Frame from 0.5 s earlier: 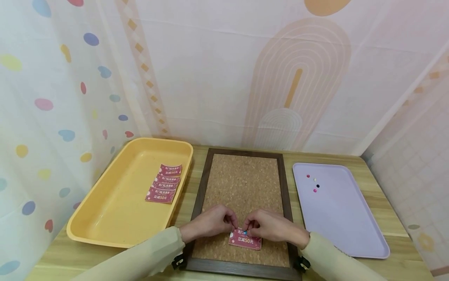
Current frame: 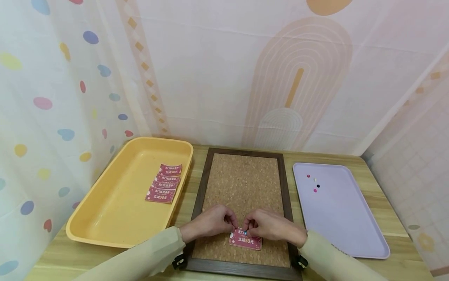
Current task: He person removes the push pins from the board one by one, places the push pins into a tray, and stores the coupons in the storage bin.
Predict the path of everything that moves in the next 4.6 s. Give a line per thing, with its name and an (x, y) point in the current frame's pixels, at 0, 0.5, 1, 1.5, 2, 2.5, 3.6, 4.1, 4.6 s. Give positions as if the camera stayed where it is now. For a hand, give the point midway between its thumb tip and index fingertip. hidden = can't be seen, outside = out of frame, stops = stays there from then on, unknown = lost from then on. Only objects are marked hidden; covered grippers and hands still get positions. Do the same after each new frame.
pink coupon: (246, 240) (245, 239) (245, 239) (245, 239) (245, 239) (246, 240) (228, 221) (210, 213) (188, 201)
blue push pin: (246, 233) (246, 232) (246, 232) (247, 233) (246, 232) (249, 229) (266, 197) (281, 193) (294, 192)
left hand: (224, 228) (224, 228) (225, 228) (224, 228) (225, 228) (226, 228) (207, 208) (190, 201) (170, 191)
right hand: (236, 232) (236, 233) (236, 233) (236, 234) (236, 234) (239, 227) (256, 197) (270, 193) (284, 192)

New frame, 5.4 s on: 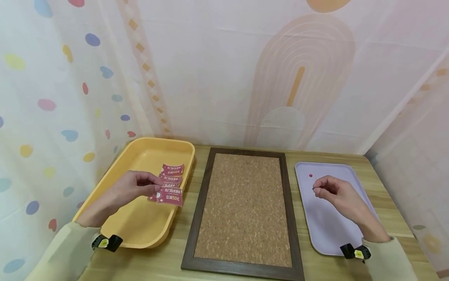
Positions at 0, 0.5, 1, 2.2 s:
pink coupon: (169, 196) (164, 194) (158, 197) (157, 205)
blue push pin: (314, 189) (321, 187) (328, 187) (324, 198)
left hand: (152, 187) (147, 187) (142, 189) (142, 196)
right hand: (302, 189) (310, 187) (316, 187) (313, 198)

